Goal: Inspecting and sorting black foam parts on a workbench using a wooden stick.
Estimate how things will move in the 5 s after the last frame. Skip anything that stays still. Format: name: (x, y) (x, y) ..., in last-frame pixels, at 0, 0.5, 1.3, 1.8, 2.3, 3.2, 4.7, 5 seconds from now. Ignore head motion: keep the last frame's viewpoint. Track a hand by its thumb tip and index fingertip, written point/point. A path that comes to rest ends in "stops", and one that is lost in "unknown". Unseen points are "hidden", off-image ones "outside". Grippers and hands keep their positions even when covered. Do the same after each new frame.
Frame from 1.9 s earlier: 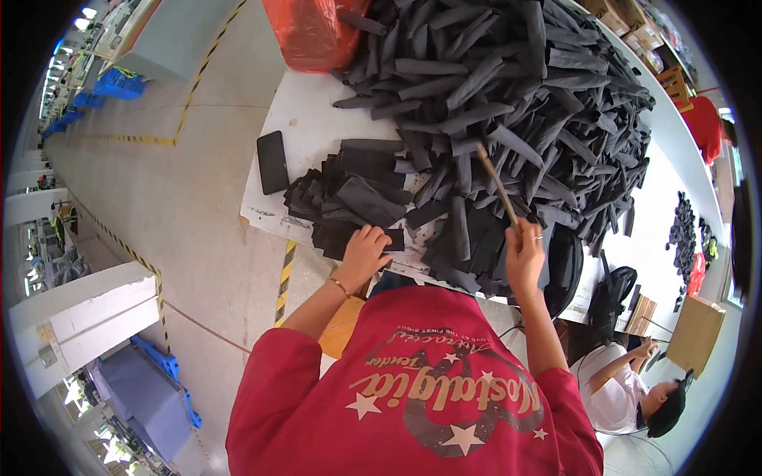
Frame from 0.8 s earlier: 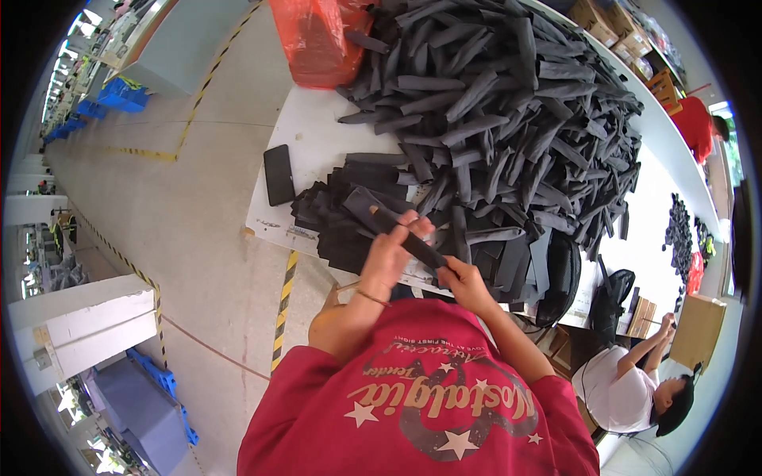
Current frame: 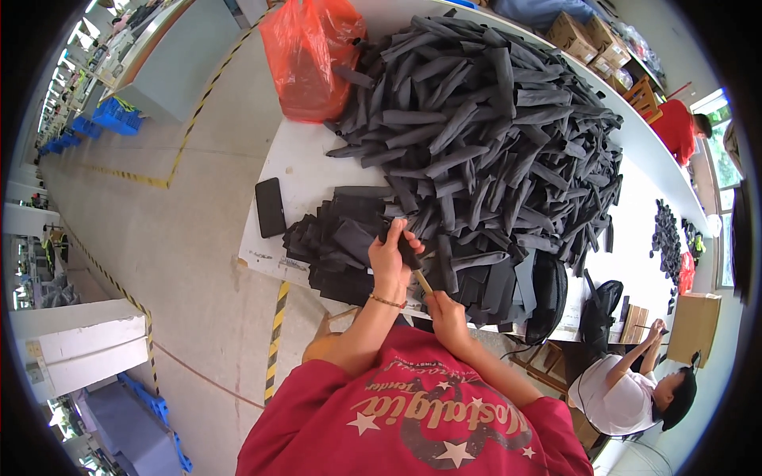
wooden stick: (419, 276) (459, 254) (551, 171) (481, 243) (433, 289) (438, 291) (418, 285) (441, 334)
black fabric sleeve: (405, 248) (422, 243) (482, 217) hidden hidden hidden hidden hidden
black fabric sleeve: hidden hidden (355, 293) (360, 293) (370, 286) (371, 287) (398, 261) (335, 226)
left hand: (395, 219)/(404, 223) (381, 191)/(393, 195) (426, 285)/(420, 293) (369, 301)/(368, 293) (372, 284)/(370, 281) (376, 280)/(378, 274) (388, 225)/(397, 235) (321, 196)/(335, 204)
right hand: (432, 298)/(435, 299) (453, 290)/(467, 273) (511, 190)/(507, 209) (492, 262)/(493, 249) (471, 302)/(467, 291) (478, 304)/(475, 295) (433, 310)/(429, 310) (460, 354)/(464, 346)

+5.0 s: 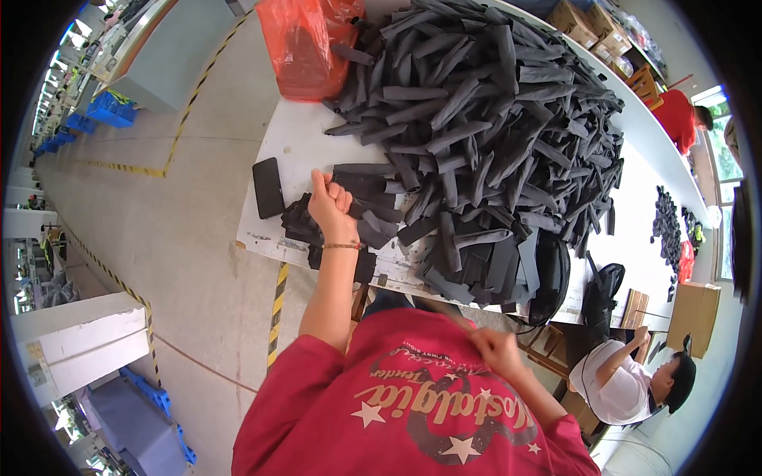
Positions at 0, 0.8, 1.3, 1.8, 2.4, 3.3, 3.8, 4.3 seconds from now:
wooden stick: (445, 314) (526, 161) (587, 171) (438, 248) (414, 231) (438, 278) (457, 202) (590, 184)
black fabric sleeve: (336, 202) (487, 222) hidden hidden hidden hidden hidden hidden
black fabric sleeve: (371, 231) (371, 231) (367, 218) (381, 221) (410, 225) (411, 241) (433, 235) (515, 206)
left hand: (321, 173)/(336, 181) (479, 237)/(473, 252) (385, 252)/(385, 248) (384, 237)/(384, 230) (425, 238)/(420, 220) (386, 191)/(396, 199) (402, 190)/(415, 199) (462, 267)/(455, 280)
right hand: (465, 334)/(468, 326) (507, 206)/(506, 215) (560, 192)/(571, 192) (480, 267)/(477, 257) (437, 255)/(433, 244) (460, 317)/(464, 316) (448, 241)/(452, 236) (555, 186)/(549, 196)

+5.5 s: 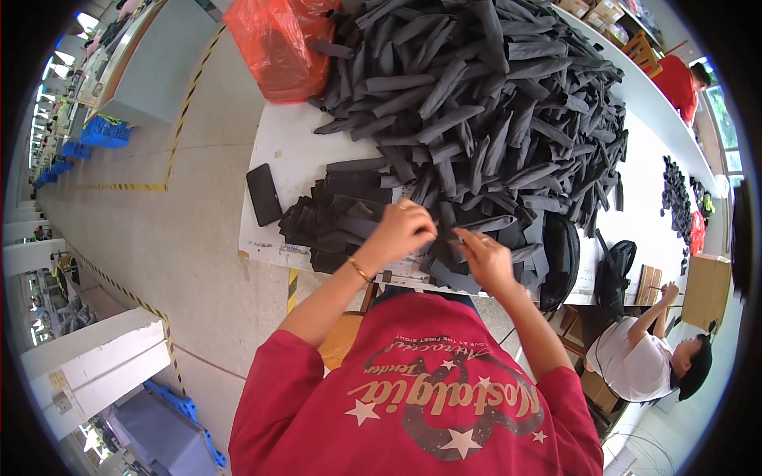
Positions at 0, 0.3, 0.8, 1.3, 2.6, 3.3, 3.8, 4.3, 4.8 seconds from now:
wooden stick: (443, 239) (402, 230) (417, 263) (440, 187) (576, 135) (454, 227) (436, 241) (399, 215) (431, 279)
black fabric sleeve: (419, 233) (405, 236) (383, 229) (427, 224) (494, 216) hidden hidden hidden hidden
black fabric sleeve: hidden hidden hidden hidden (368, 228) (380, 231) (385, 235) (404, 227) (382, 232)
left hand: (429, 235)/(428, 229) (389, 211)/(398, 204) (352, 182)/(364, 191) (387, 188)/(401, 197) (462, 251)/(458, 267) (385, 235)/(383, 232) (400, 233)/(400, 228) (399, 213)/(407, 211) (347, 183)/(358, 191)
right hand: (467, 248)/(464, 237) (433, 256)/(429, 244) (447, 292)/(449, 290) (441, 229)/(446, 226) (540, 172)/(535, 178) (499, 246)/(499, 237) (474, 256)/(470, 246) (427, 254)/(427, 248) (464, 308)/(466, 307)

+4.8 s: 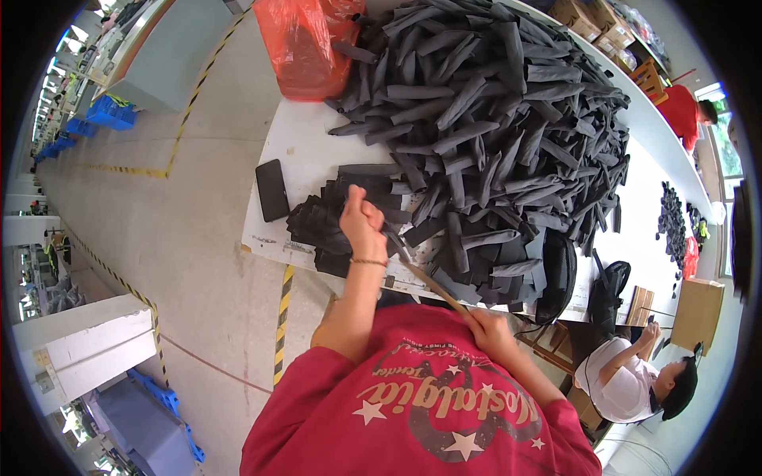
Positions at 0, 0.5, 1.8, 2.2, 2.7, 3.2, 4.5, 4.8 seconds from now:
wooden stick: (435, 287) (464, 254) (470, 195) (427, 191) (575, 154) (536, 191) (417, 226) (430, 271)
black fabric sleeve: (392, 237) (438, 232) (436, 216) (451, 214) (515, 226) hidden hidden hidden
black fabric sleeve: hidden hidden hidden hidden (387, 225) (382, 223) (425, 238) (408, 245)
left hand: (359, 187)/(369, 195) (407, 195)/(433, 213) (413, 179)/(413, 183) (426, 179)/(428, 188) (505, 256)/(505, 266) (390, 252)/(392, 251) (409, 211)/(420, 214) (391, 196)/(400, 206)
right hand: (465, 317)/(467, 316) (480, 286)/(484, 289) (459, 254)/(461, 262) (452, 230)/(460, 222) (544, 198)/(541, 202) (533, 231)/(535, 225) (440, 265)/(438, 257) (455, 298)/(455, 298)

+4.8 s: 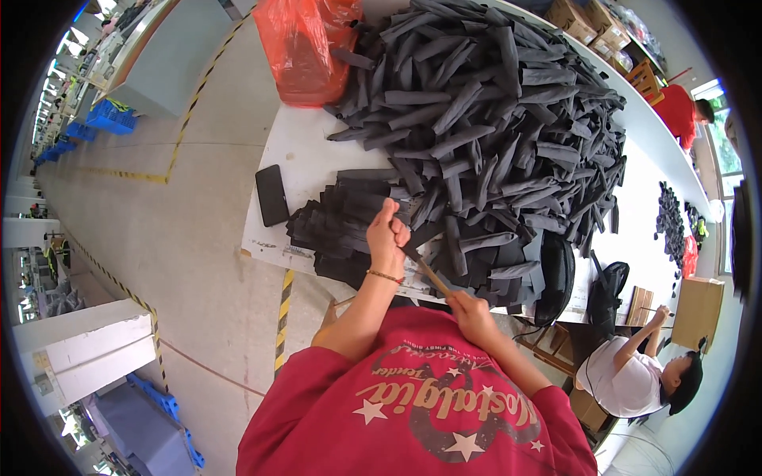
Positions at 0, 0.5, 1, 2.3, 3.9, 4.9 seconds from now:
wooden stick: (429, 273) (465, 257) (513, 170) (447, 225) (447, 195) (455, 236)
black fabric sleeve: (406, 246) (432, 245) (480, 232) hidden hidden hidden
black fabric sleeve: hidden hidden hidden (406, 207) (457, 241) hidden
left hand: (388, 199)/(397, 209) (388, 199)/(402, 208) (472, 251)/(467, 265) (408, 202)/(405, 201) (466, 233)/(465, 234) (394, 215)/(393, 210)
right hand: (453, 299)/(454, 299) (458, 283)/(469, 268) (498, 219)/(499, 224) (477, 242)/(476, 233) (462, 231)/(472, 240) (498, 259)/(496, 248)

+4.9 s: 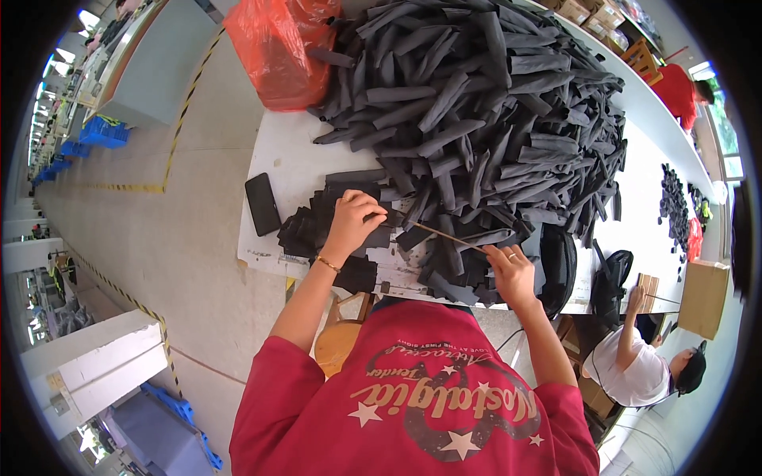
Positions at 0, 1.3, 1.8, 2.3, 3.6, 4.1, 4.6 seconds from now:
wooden stick: (448, 237) (431, 273) (431, 188) (596, 141) (438, 229) (399, 224) (437, 272)
black fabric sleeve: (383, 218) (393, 233) (419, 231) (522, 190) hidden hidden hidden
black fabric sleeve: hidden hidden hidden hidden (394, 211) (406, 232) (410, 242)
left hand: (384, 219)/(382, 214) (361, 185)/(368, 202) (399, 185)/(410, 195) (456, 262)/(449, 273) (397, 207)/(399, 202) (391, 206)/(402, 208) (384, 189)/(400, 196)
right hand: (493, 259)/(490, 248) (453, 308)/(454, 303) (441, 235)/(448, 230) (565, 162)/(558, 178) (472, 253)/(471, 244) (427, 253)/(426, 244) (456, 303)/(462, 302)

